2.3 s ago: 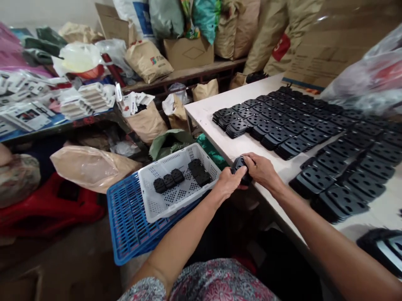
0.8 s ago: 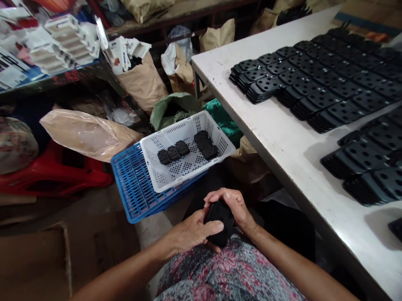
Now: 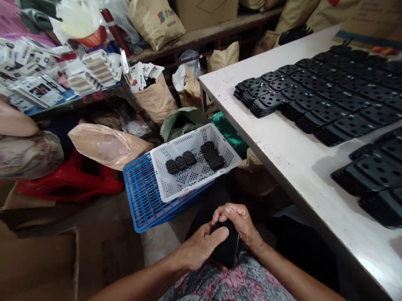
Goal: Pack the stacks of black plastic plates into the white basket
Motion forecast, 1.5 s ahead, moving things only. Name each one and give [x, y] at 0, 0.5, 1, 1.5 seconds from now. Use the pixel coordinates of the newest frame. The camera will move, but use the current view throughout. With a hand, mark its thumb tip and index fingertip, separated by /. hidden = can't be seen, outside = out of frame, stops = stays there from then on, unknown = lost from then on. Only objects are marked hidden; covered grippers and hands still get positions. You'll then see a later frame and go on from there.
stack of black plastic plates: [225, 243] [211, 199] [193, 170] [199, 159]
left hand: [230, 227]/[234, 231] [214, 190]/[218, 194] [194, 162]/[197, 167] [197, 153]/[200, 157]
right hand: [224, 208]/[221, 222] [213, 172]/[206, 186] [199, 162]/[198, 165] [199, 158]/[200, 157]

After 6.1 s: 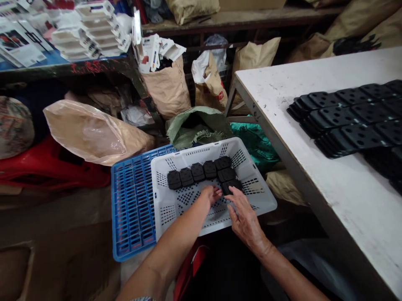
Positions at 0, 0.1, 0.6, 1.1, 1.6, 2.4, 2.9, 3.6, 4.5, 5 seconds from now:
stack of black plastic plates: [349, 140] [349, 140] [349, 140] [349, 140] [349, 140] [349, 140] [349, 140] [345, 140] [335, 184] [325, 200]
right hand: [230, 205]/[223, 197] [230, 205]/[223, 198] [230, 205]/[222, 198] [229, 205]/[222, 200] [228, 205]/[222, 201] [255, 206]/[242, 203] outside outside [383, 173]/[364, 164] [344, 183]/[319, 176]

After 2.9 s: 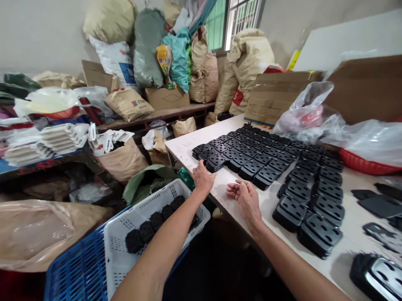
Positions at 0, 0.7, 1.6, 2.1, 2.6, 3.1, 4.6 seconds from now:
stack of black plastic plates: [215, 162] [214, 163] [214, 186] [214, 196] [175, 262] [153, 291] [161, 276]
left hand: [214, 174]/[203, 161] [215, 172]/[204, 159] [216, 195]/[203, 179] [214, 185]/[217, 194] [174, 249]/[183, 250] [152, 277]/[169, 276] [162, 257]/[177, 266]
right hand: [239, 179]/[236, 182] [236, 180]/[233, 183] [223, 173]/[219, 171] [215, 183]/[209, 184] [185, 219]/[166, 231] [161, 242]/[146, 269] [155, 236]/[152, 260]

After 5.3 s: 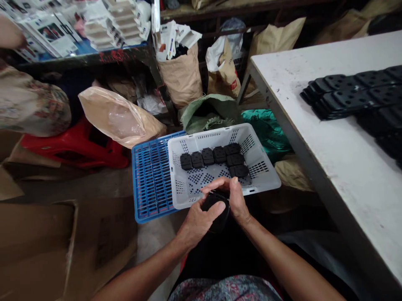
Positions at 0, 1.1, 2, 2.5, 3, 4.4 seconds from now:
stack of black plastic plates: [216, 211] [215, 210] [218, 213] [219, 213] [247, 224] [246, 269]
left hand: [226, 202]/[220, 204] [224, 212]/[219, 200] [224, 223]/[220, 203] [228, 222]/[221, 210] [256, 233]/[247, 225] [241, 245]/[253, 246]
right hand: [234, 175]/[208, 190] [240, 186]/[216, 187] [243, 192]/[216, 191] [256, 200]/[223, 186] [255, 231]/[244, 210] [250, 261]/[227, 243]

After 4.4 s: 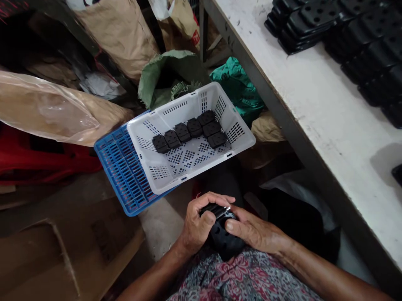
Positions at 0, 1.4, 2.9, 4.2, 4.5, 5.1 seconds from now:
stack of black plastic plates: [224, 231] [226, 234] [231, 211] [242, 206] [245, 204] [243, 210]
left hand: [212, 214]/[230, 208] [183, 196]/[237, 198] [196, 148]/[200, 150] [204, 147]/[201, 145] [216, 150]/[216, 151] [224, 187]/[220, 188]
right hand: [228, 222]/[209, 211] [233, 233]/[209, 216] [229, 209]/[220, 202] [243, 202]/[231, 197] [247, 200]/[234, 194] [243, 207]/[230, 195]

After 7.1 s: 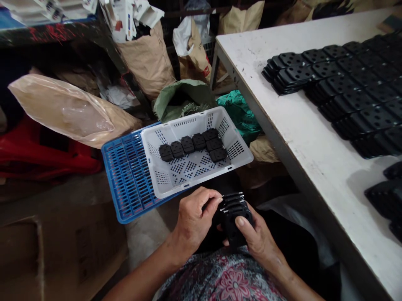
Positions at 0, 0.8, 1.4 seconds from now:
stack of black plastic plates: [236, 220] [231, 229] [228, 230]
left hand: [217, 197]/[221, 200] [216, 208]/[228, 198] [210, 211]/[225, 194]
right hand: [234, 213]/[227, 208] [231, 223]/[216, 215] [229, 224]/[214, 216]

